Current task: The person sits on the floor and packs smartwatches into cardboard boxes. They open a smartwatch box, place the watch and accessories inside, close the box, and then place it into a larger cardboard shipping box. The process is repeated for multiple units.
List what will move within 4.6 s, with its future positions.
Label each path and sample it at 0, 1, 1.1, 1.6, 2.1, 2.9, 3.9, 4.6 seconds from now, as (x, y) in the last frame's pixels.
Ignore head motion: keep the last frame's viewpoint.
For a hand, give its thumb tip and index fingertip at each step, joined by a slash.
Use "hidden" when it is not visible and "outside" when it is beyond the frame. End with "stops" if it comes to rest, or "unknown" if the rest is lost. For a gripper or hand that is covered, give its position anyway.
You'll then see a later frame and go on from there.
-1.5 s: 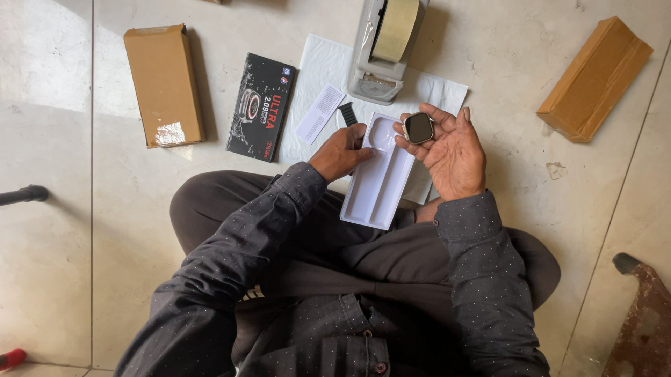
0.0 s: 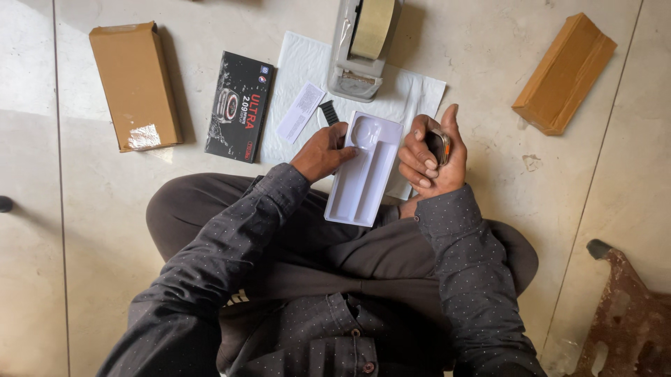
white plastic box tray: (363, 170) (363, 176) (362, 179) (368, 172) (254, 63) (335, 110) (262, 69) (352, 137)
smartwatch body: (438, 147) (386, 134) (378, 138) (370, 129) (200, 26) (311, 68) (214, 36) (344, 96)
long black watch strap: (330, 114) (330, 114) (330, 114) (330, 114) (330, 114) (361, 131) (280, 66) (360, 168)
black watch strap with buckle: hidden hidden hidden hidden (370, 156) hidden (361, 154) (369, 141)
left hand: (356, 151)/(351, 148) (359, 155)/(361, 147) (360, 157)/(361, 150) (355, 150)/(369, 135) (215, 54)/(218, 45) (308, 97)/(315, 88) (228, 65)/(227, 49) (334, 122)/(338, 113)
right hand: (458, 107)/(425, 139) (376, 149)/(378, 113) (371, 154)/(367, 114) (392, 132)/(421, 87) (367, 135)/(373, 130) (372, 143)/(379, 139) (358, 154)/(370, 151) (375, 142)/(383, 139)

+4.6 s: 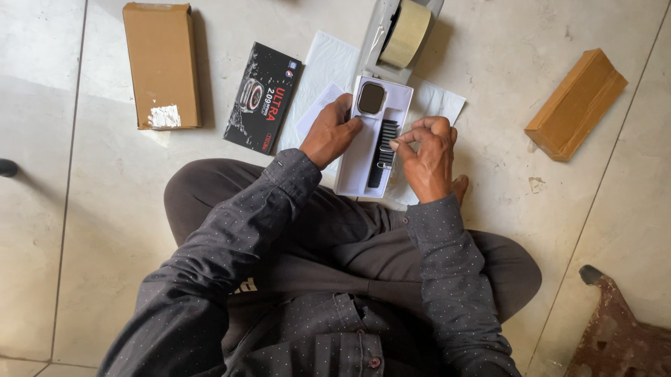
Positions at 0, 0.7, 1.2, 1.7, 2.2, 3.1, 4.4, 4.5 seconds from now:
white plastic box tray: (372, 138) (330, 83) (334, 91) (346, 104) (370, 118) (416, 167) (472, 142) (459, 145)
smartwatch body: (370, 98) (301, 47) (311, 51) (330, 61) (357, 77) (419, 118) (502, 93) (485, 94)
long black watch strap: (379, 168) (352, 99) (353, 107) (354, 125) (375, 117) (430, 209) (503, 204) (495, 203)
black watch strap with buckle: (388, 143) (346, 82) (349, 91) (358, 106) (383, 111) (424, 174) (480, 153) (469, 155)
white charging cable: hidden (396, 156) (421, 130) (411, 113) (365, 126) (393, 181) (447, 151) (434, 154)
white instruction leaflet: (318, 110) (318, 110) (318, 110) (318, 110) (318, 110) (318, 110) (331, 77) (325, 80)
left hand: (357, 121)/(360, 114) (306, 71)/(306, 65) (312, 78)/(315, 69) (326, 86)/(330, 81) (354, 101)/(358, 98) (306, 99)/(253, 52) (328, 110)/(307, 81) (326, 113)/(306, 82)
right hand: (394, 146)/(402, 143) (396, 157)/(410, 157) (419, 139)/(414, 135) (414, 128)/(400, 126) (362, 137)/(371, 140) (433, 156)/(419, 146) (512, 144)/(480, 120) (513, 140)/(485, 114)

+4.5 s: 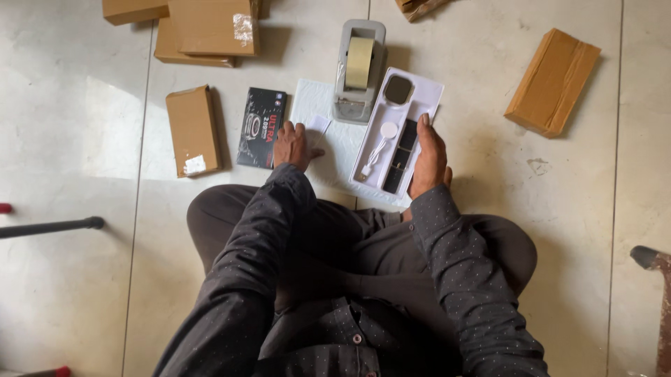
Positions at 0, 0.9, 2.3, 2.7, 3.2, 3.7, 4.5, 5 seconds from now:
white plastic box tray: (396, 134) (382, 137) (368, 142) (369, 141) (367, 138) (379, 138) hidden hidden
smartwatch body: (397, 89) (379, 94) (362, 101) (362, 102) (362, 96) (377, 92) hidden hidden
long black watch strap: (401, 158) (385, 160) (372, 179) (373, 180) (372, 176) (376, 178) hidden hidden
black watch strap with buckle: (407, 139) (391, 140) hidden hidden hidden hidden hidden hidden
white charging cable: (379, 147) (366, 149) (344, 165) (347, 156) (346, 150) hidden hidden hidden
white instruction leaflet: (317, 127) (323, 137) (366, 145) (365, 146) (365, 142) (372, 141) hidden hidden
black ULTRA smartwatch box lid: (262, 128) (262, 128) (262, 128) (263, 117) (287, 91) (351, 121) (382, 129) (393, 139)
left hand: (321, 150)/(301, 131) (320, 137)/(325, 141) (347, 133)/(325, 140) (281, 139)/(238, 113) (298, 110)/(265, 96) (347, 144)/(334, 114) (393, 184)/(375, 122) (375, 206)/(388, 143)
right hand: (430, 114)/(415, 106) (408, 120)/(393, 113) (373, 133)/(370, 125) (372, 132)/(370, 125) (372, 129)/(370, 121) (383, 126)/(379, 113) (424, 122)/(380, 113) (420, 116)/(405, 106)

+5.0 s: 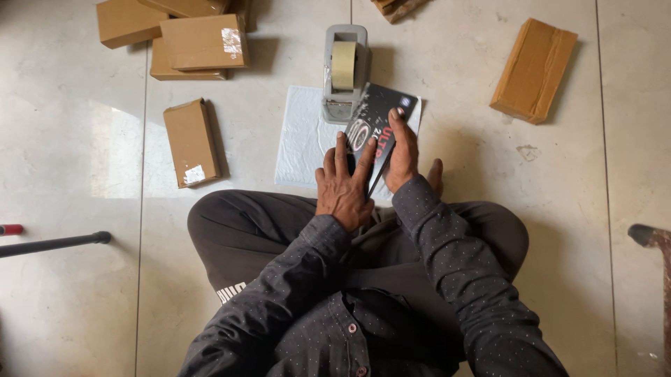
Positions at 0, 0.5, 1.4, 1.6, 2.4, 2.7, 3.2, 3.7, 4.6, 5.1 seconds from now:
black ULTRA smartwatch box lid: (375, 134) (361, 151) (352, 196) (336, 185) (375, 120) (385, 141) (373, 155) (364, 149) (324, 154) (324, 154)
brown cardboard shipping box: (191, 143) (191, 143) (191, 143) (191, 143) (191, 143) (191, 143) (187, 142) (232, 101) (338, 183) (357, 194)
left hand: (366, 202)/(371, 138) (332, 169)/(332, 157) (324, 160)/(325, 159) (307, 154)/(310, 155) (350, 148)/(339, 150) (318, 166)/(321, 166) (223, 176)/(174, 155) (273, 162)/(210, 120) (343, 216)/(340, 179) (357, 164)/(335, 152)
right hand: (400, 111)/(386, 105) (383, 125)/(386, 119) (333, 164)/(341, 166) (338, 164)/(350, 169) (394, 127)/(389, 123) (403, 118)/(416, 106) (390, 149)/(398, 144) (354, 154)/(349, 179) (383, 162)/(382, 140) (401, 139)/(389, 142)

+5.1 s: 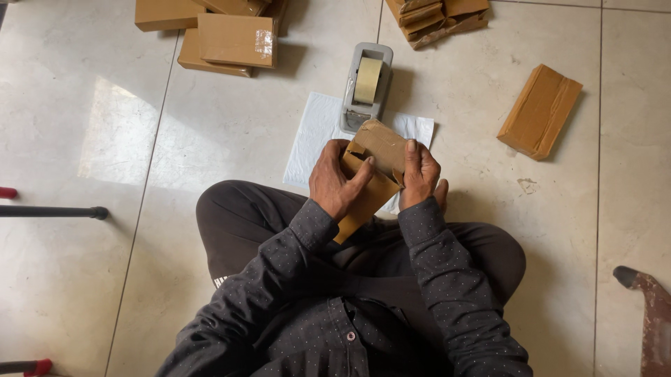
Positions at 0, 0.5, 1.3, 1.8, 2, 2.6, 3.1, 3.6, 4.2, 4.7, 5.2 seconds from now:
black ULTRA smartwatch box lid: (337, 149) (337, 149) (369, 151) (400, 122) (445, 93) (367, 194) (362, 187) hidden hidden hidden hidden
brown cardboard shipping box: (367, 186) (358, 193) (318, 198) (302, 204) (309, 216) (316, 267) (323, 255) (321, 316) (301, 315) (290, 325) (303, 314)
left hand: (369, 160)/(348, 148) (348, 149)/(354, 149) (290, 171)/(310, 163) (290, 172)/(310, 161) (310, 170)/(326, 158) (329, 181)/(345, 171) (344, 198)/(338, 170) (347, 200)/(350, 193) (330, 192)/(338, 199) (336, 226)/(344, 215) (348, 236)/(348, 211)
right hand: (410, 144)/(397, 147) (397, 141)/(387, 140) (372, 162)/(384, 120) (411, 132)/(422, 124) (448, 134)/(456, 114) (387, 194)/(422, 147) (370, 214)/(391, 182) (419, 190)/(410, 176) (376, 197)/(370, 196) (373, 219)/(358, 216) (366, 235)/(364, 215)

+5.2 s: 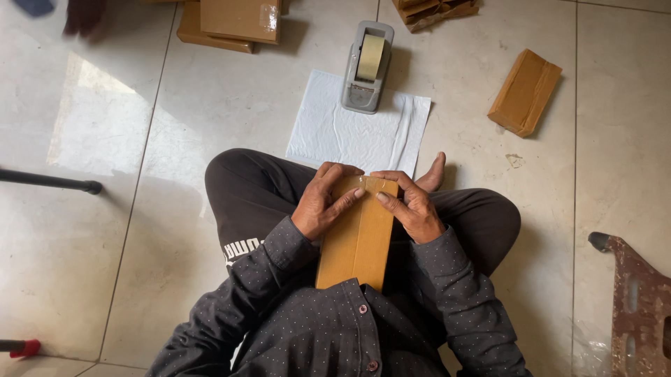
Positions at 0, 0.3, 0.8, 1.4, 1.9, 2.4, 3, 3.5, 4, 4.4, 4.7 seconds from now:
brown cardboard shipping box: (356, 232) (367, 215) (342, 171) (345, 171) (339, 180) (310, 111) (348, 126) (352, 129) (339, 126) (357, 123) (363, 142)
strip of clear tape: hidden hidden hidden (355, 89) (358, 106) (382, 156) (357, 135) (351, 138) (339, 122) (326, 107) (322, 131)
left hand: (364, 194)/(362, 174) (367, 175)/(361, 139) (353, 135)/(350, 126) (353, 137)/(352, 112) (343, 144)/(332, 133) (302, 96)/(284, 82) (346, 133)/(338, 118) (346, 140)/(340, 103) (331, 135)/(337, 102) (323, 129)/(312, 100) (325, 117)/(317, 126)
right hand: (378, 194)/(375, 178) (385, 170)/(381, 159) (384, 91)/(386, 103) (360, 89)/(364, 97) (356, 113)/(355, 120) (383, 116)/(384, 124) (358, 127)/(363, 135) (350, 132)/(359, 142) (368, 163)/(388, 154) (396, 132)/(417, 137) (395, 143)/(400, 141)

